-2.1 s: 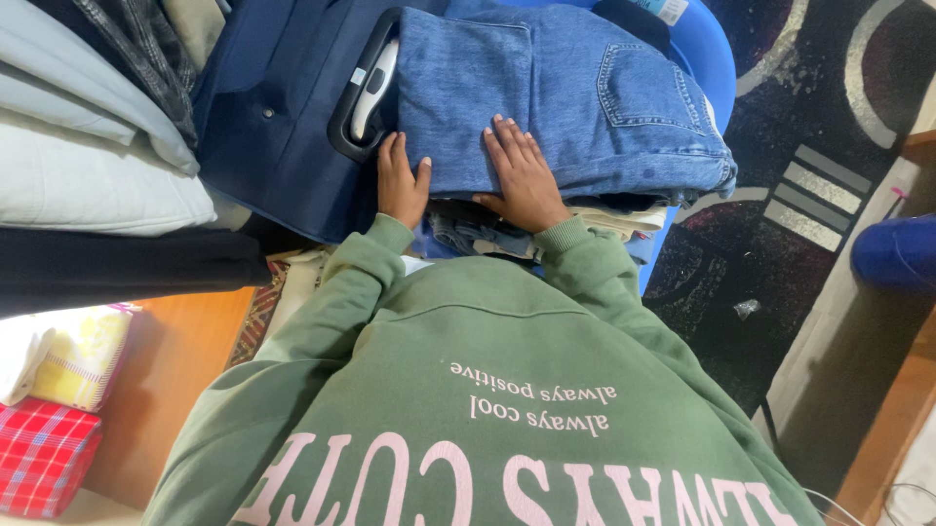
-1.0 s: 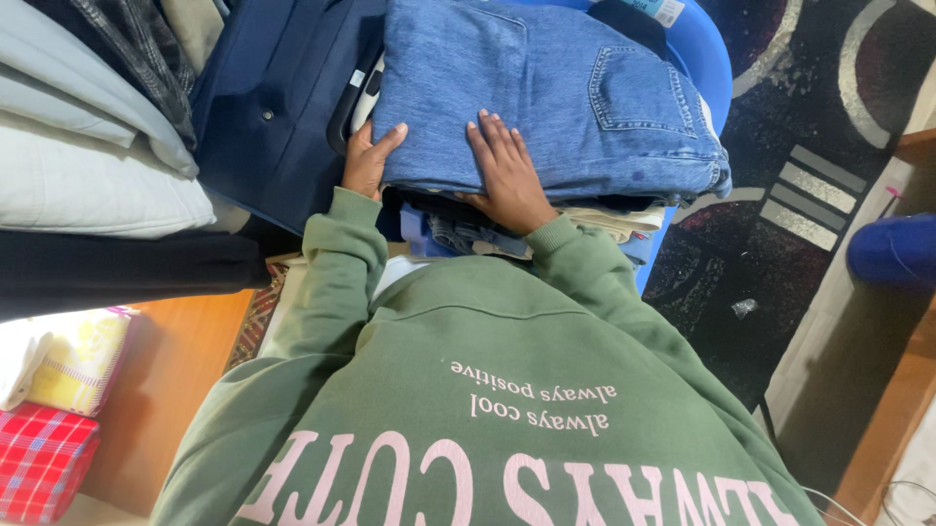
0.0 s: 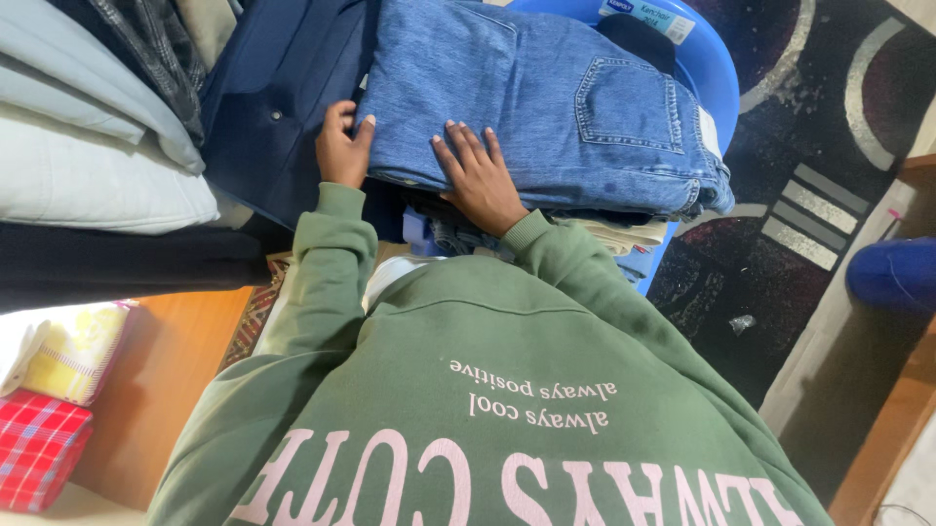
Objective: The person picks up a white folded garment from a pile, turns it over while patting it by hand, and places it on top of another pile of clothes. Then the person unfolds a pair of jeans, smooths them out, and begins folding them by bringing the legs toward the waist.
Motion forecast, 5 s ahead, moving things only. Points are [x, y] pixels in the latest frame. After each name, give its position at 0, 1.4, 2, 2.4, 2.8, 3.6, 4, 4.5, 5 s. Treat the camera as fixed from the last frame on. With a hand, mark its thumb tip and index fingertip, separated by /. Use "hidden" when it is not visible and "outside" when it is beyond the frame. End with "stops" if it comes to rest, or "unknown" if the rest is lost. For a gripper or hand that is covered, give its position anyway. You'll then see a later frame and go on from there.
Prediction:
left hand: [375, 118]/[364, 109] [435, 52]/[419, 1] [429, 58]/[415, 9] [411, 128]/[400, 79] [402, 161]/[391, 118] [461, 141]/[465, 101] [486, 121]/[504, 86] [480, 94]/[511, 77] [482, 103]/[500, 85]
right hand: [443, 197]/[435, 138] [444, 197]/[436, 139] [445, 196]/[438, 138] [447, 197]/[436, 141] [446, 200]/[434, 143] [442, 193]/[474, 131] [441, 200]/[480, 130] [472, 166]/[505, 124] [475, 170]/[507, 128]

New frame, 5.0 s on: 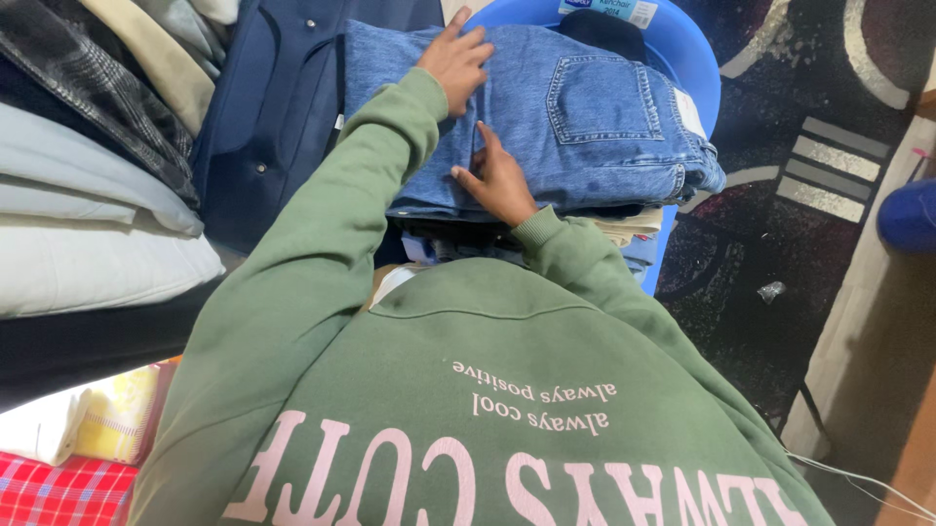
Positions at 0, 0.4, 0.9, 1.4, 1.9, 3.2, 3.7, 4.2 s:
left hand: [458, 103]/[474, 82] [465, 80]/[470, 59] [472, 131]/[473, 86] [479, 160]/[480, 123] [467, 152]/[474, 122] [484, 42]/[473, 39] [482, 32]/[466, 17] [474, 80]/[473, 48]
right hand: [459, 169]/[484, 123] [463, 170]/[484, 120] [465, 166]/[482, 124] [479, 154]/[489, 124] [470, 157]/[477, 124] [468, 162]/[471, 134] [469, 163]/[471, 138] [468, 165]/[471, 142]

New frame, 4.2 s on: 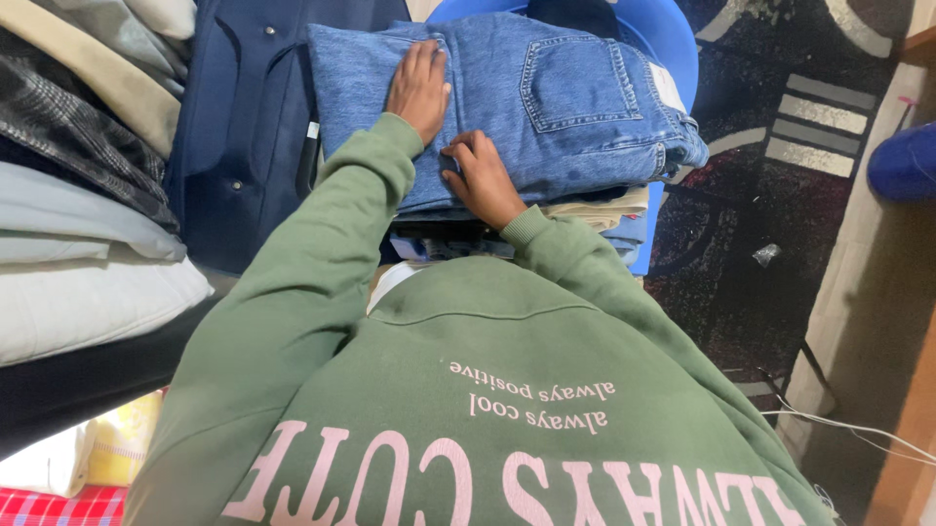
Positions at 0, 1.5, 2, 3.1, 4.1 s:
blue denim jeans: [497, 113] [494, 122] [483, 130] [484, 130] [459, 146]
left hand: [446, 85]/[442, 52] [420, 203]/[413, 167] [359, 179]/[330, 147] [343, 178]/[339, 145] [328, 172]/[325, 130]
right hand: [445, 177]/[446, 153] [460, 160]/[459, 146] [401, 180]/[405, 136] [402, 169]/[420, 121] [398, 178]/[400, 121]

